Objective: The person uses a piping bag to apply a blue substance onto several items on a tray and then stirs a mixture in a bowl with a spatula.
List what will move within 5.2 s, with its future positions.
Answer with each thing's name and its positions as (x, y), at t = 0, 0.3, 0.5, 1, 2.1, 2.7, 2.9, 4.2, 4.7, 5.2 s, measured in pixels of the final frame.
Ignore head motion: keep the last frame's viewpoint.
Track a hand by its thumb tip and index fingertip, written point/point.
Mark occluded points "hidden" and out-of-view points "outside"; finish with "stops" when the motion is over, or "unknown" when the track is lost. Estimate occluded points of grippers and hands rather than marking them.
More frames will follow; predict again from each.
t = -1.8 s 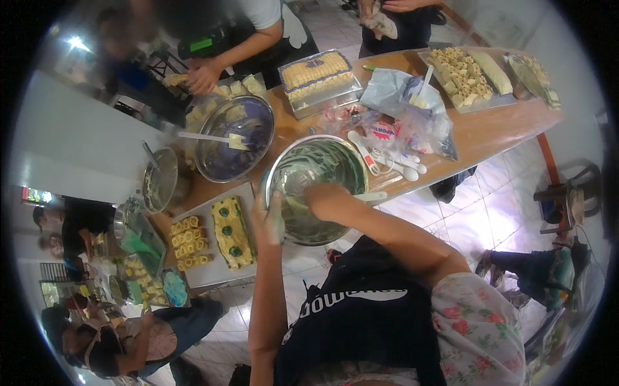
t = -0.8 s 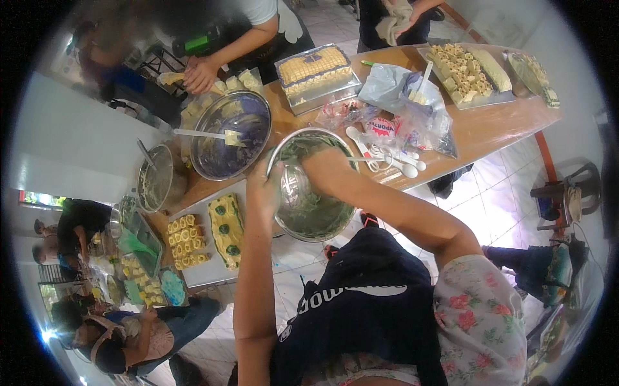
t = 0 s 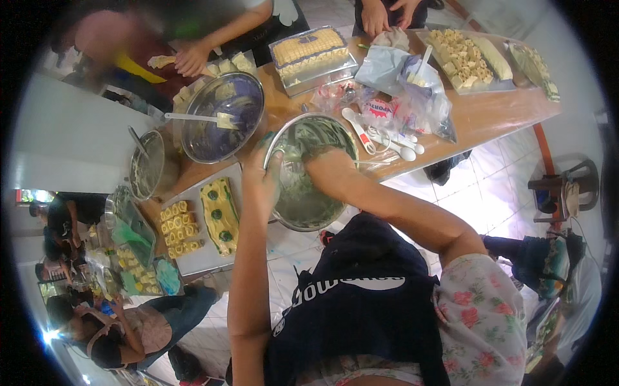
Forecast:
steel mixing bowl with green frosting: (309, 174) (315, 177) (315, 177) (322, 178) (319, 183) (312, 183) (317, 181) (324, 178) (317, 179) (311, 180)
white spatula with pale green frosting: (339, 162) (334, 166) (329, 169) hidden hidden (368, 182) (350, 189) hidden (350, 166) (333, 171)
left hand: (278, 158)/(272, 143) (286, 161)/(281, 144) (287, 162)/(283, 146) (297, 166)/(290, 149) (307, 165)/(301, 147) (288, 167)/(285, 149) (293, 165)/(289, 146) (306, 160)/(299, 146) (290, 161)/(285, 145) (277, 170)/(274, 155)
right hand: (320, 168)/(319, 166) (327, 157)/(325, 154) (332, 181)/(332, 179) (338, 190)/(331, 179) (338, 178)/(339, 175) (339, 189)/(340, 184) (334, 191)/(334, 183) (346, 191)/(345, 186) (343, 177)/(341, 173) (326, 173)/(330, 166)

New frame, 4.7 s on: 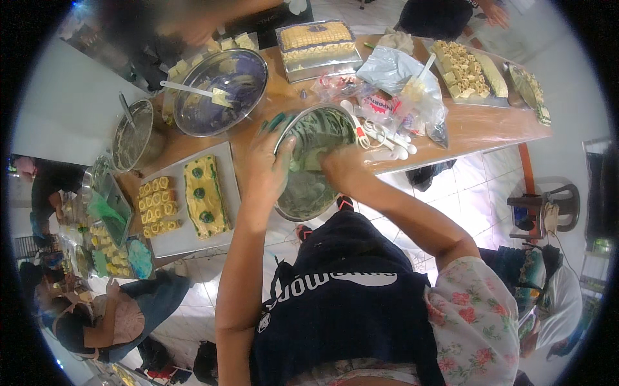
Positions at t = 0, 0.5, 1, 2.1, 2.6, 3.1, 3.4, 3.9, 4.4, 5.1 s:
steel mixing bowl with green frosting: (315, 163) (308, 164) (299, 164) (310, 170) (303, 169) (303, 168) (307, 169) (291, 165) (290, 156) (288, 153)
white spatula with pale green frosting: (343, 157) (328, 159) (342, 151) (333, 177) (330, 166) (328, 156) (325, 153) (318, 148) (341, 161) (287, 151)
left hand: (290, 141)/(286, 125) (275, 149)/(272, 133) (255, 164)/(252, 153) (268, 186)/(262, 171) (263, 172)/(257, 155) (263, 172)/(256, 152) (268, 175)/(261, 154) (253, 156)/(249, 136) (248, 165)/(242, 156) (282, 188)/(279, 182)
right hand: (335, 167)/(334, 163) (321, 160)/(325, 154) (333, 148)/(332, 141) (322, 179)/(317, 171) (311, 146)/(302, 138) (319, 149)/(318, 145) (318, 152)/(317, 148) (327, 154)/(323, 143) (339, 164)/(333, 150) (293, 154)/(287, 142)

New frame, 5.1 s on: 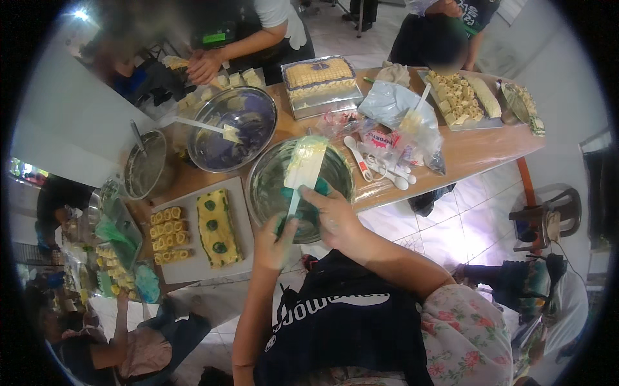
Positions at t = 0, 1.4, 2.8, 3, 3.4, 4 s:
white spatula with pale green frosting: (298, 188) (273, 212) (270, 217) (266, 216) (252, 216) (268, 219)
left hand: (294, 222)/(290, 216) (259, 241)/(257, 234) (261, 238)/(260, 231) (256, 241)/(255, 234) (250, 240)/(253, 232) (266, 237)/(269, 253)
right hand: (304, 190)/(298, 180) (304, 191)/(306, 158) (296, 208)/(302, 169) (300, 203)/(305, 167) (325, 191)/(326, 167) (321, 203)/(299, 179)

